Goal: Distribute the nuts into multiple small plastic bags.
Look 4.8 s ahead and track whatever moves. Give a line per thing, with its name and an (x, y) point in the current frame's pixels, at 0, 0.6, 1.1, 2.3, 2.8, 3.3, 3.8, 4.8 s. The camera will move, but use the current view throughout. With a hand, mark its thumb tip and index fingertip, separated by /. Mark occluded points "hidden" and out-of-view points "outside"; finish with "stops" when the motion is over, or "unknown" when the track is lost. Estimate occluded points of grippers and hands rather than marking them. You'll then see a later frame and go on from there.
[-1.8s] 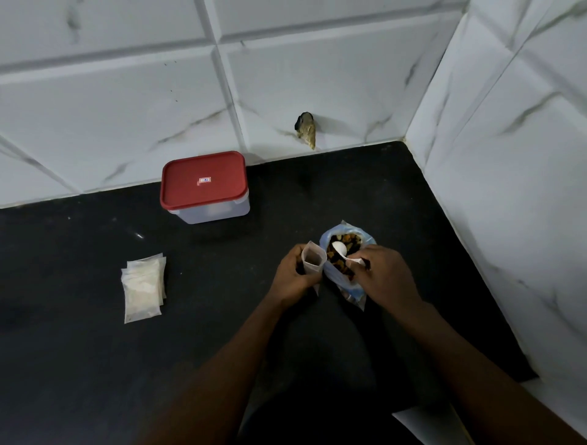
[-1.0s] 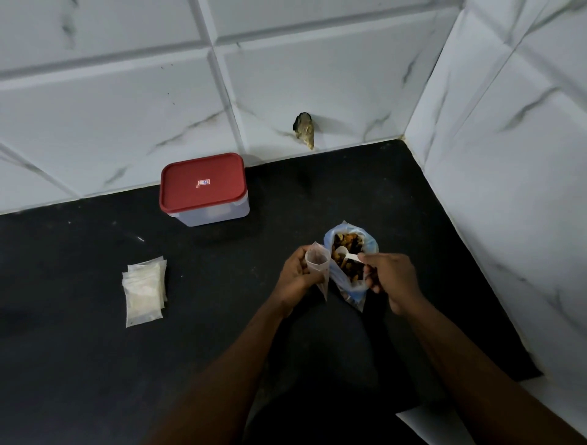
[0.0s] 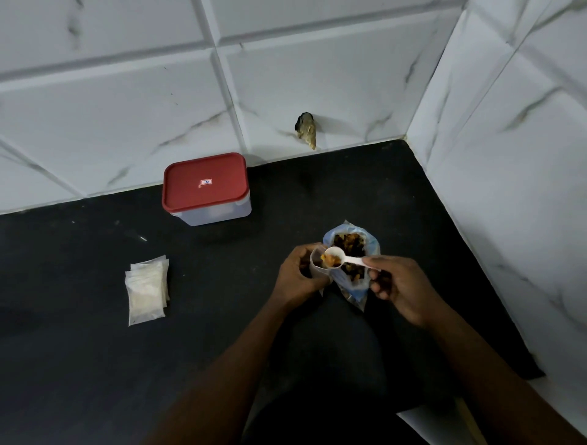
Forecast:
white plastic measuring spoon: (346, 260) (338, 265) (365, 249) (352, 266) (348, 262) (353, 251) (346, 255) (360, 250)
right hand: (364, 261)/(360, 267) (352, 278)/(347, 266) (376, 257)/(377, 251) (367, 265)/(363, 263) (363, 263)/(359, 261) (367, 256)/(362, 254) (364, 257)/(357, 256) (372, 260)/(370, 253)

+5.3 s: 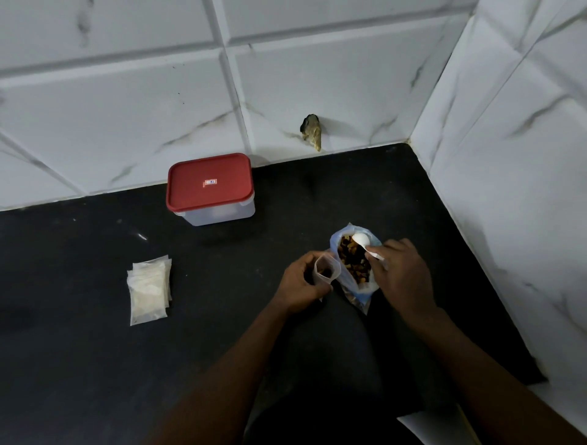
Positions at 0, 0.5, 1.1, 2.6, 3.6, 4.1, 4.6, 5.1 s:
white plastic measuring spoon: (367, 247) (365, 251) (371, 248) (354, 260) (346, 270) (345, 274) (344, 271) (350, 269)
right hand: (373, 258)/(373, 252) (373, 260)/(370, 254) (379, 254)/(377, 249) (365, 261)/(360, 258) (362, 271)/(355, 266) (358, 284)/(354, 271) (359, 283)/(354, 272) (361, 280)/(358, 267)

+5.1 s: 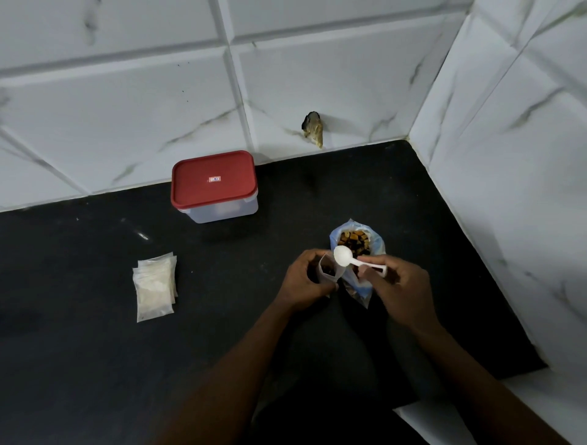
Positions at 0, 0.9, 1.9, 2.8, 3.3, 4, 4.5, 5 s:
small clear zip bag: (329, 272) (307, 293) (243, 302) (224, 294) (224, 275) (227, 261) stops
left hand: (333, 286)/(331, 256) (326, 290)/(314, 285) (240, 294)/(244, 298) (211, 285)/(222, 289) (204, 264)/(221, 267) (209, 250)/(215, 250) (191, 262)/(192, 256) (150, 287)/(139, 272)
right hand: (365, 271)/(362, 259) (324, 290)/(323, 271) (261, 295)/(267, 278) (233, 288)/(239, 273) (233, 266)/(243, 254) (235, 244)/(238, 232) (237, 246)/(231, 238) (176, 285)/(176, 277)

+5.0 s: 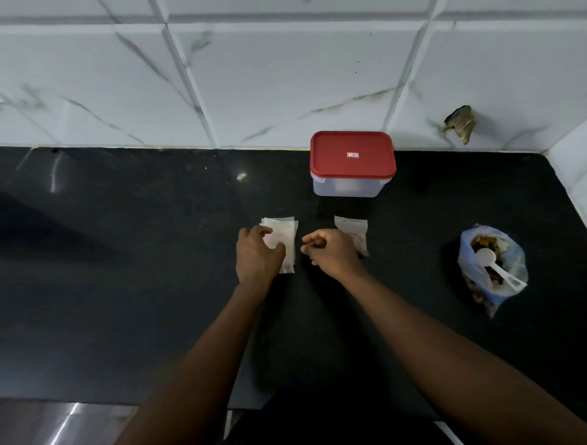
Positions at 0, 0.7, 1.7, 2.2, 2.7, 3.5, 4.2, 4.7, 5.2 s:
small clear zip bag: (281, 241) (286, 233) (396, 250) (421, 256) (440, 255) (435, 260) (439, 261) (435, 259) (436, 256)
left hand: (279, 244)/(269, 229) (304, 246)/(264, 216) (422, 277)/(408, 228) (447, 283)/(433, 233) (443, 250)/(439, 254) (439, 256)/(429, 246) (459, 286)/(446, 240) (462, 279)/(451, 248) (461, 272)/(453, 246)
right hand: (303, 248)/(303, 241) (304, 233)/(301, 231) (419, 249)/(407, 245) (444, 257)/(445, 248) (452, 255)/(464, 245) (456, 259)/(469, 247) (456, 266)/(457, 263) (450, 269)/(445, 263) (508, 262)/(512, 252)

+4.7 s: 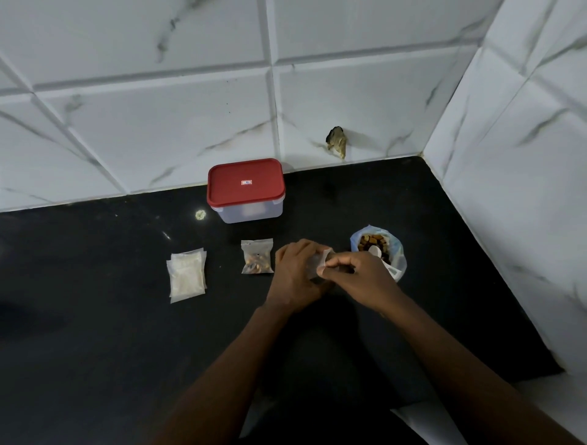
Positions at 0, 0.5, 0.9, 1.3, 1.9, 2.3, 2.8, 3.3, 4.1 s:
white plastic measuring spoon: (381, 260) (380, 254) (380, 263) (390, 251) (380, 246) (374, 243) (383, 249) (376, 256) (383, 251)
small clear zip bag: (318, 263) (323, 260) (337, 256) (351, 248) (357, 244) (353, 242) (348, 247) (346, 249) (338, 263)
left hand: (337, 278)/(328, 251) (339, 271)/(330, 249) (346, 270)/(344, 248) (363, 260)/(358, 237) (368, 254)/(367, 232) (361, 253)/(365, 232) (355, 257)/(356, 235) (353, 259)/(354, 237) (351, 271)/(350, 245)
right hand: (320, 271)/(318, 266) (377, 255)/(379, 245) (387, 278)/(391, 273) (400, 257)/(400, 253) (387, 256)/(386, 256) (380, 253)/(380, 251) (398, 255)/(394, 250) (392, 259)/(385, 255) (392, 253)/(388, 244)

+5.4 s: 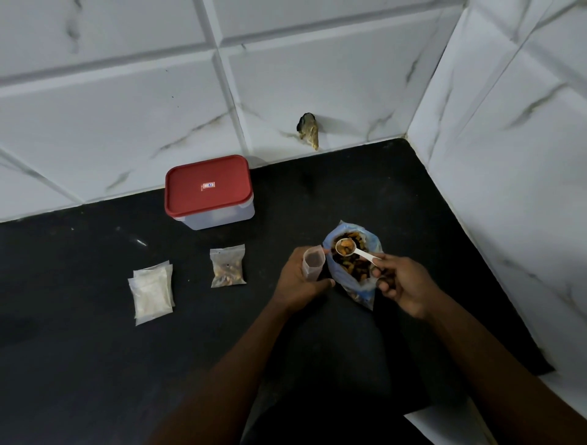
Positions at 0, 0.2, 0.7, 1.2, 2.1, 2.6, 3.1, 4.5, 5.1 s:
white plastic measuring spoon: (357, 251) (356, 248) (335, 268) (338, 270) (348, 246) (365, 246) (358, 251) (351, 251) (357, 249)
left hand: (332, 282)/(322, 250) (334, 279)/(323, 250) (338, 281)/(327, 260) (337, 284)/(328, 262) (334, 292)/(324, 262) (337, 290)/(323, 259) (336, 290)/(326, 261) stops
right hand: (374, 262)/(364, 258) (374, 259)/(364, 257) (354, 274)/(344, 267) (359, 283)/(348, 268) (352, 258)/(351, 247) (372, 251)/(371, 250) (366, 252)/(363, 247) (358, 253)/(354, 260) (365, 256)/(359, 257)

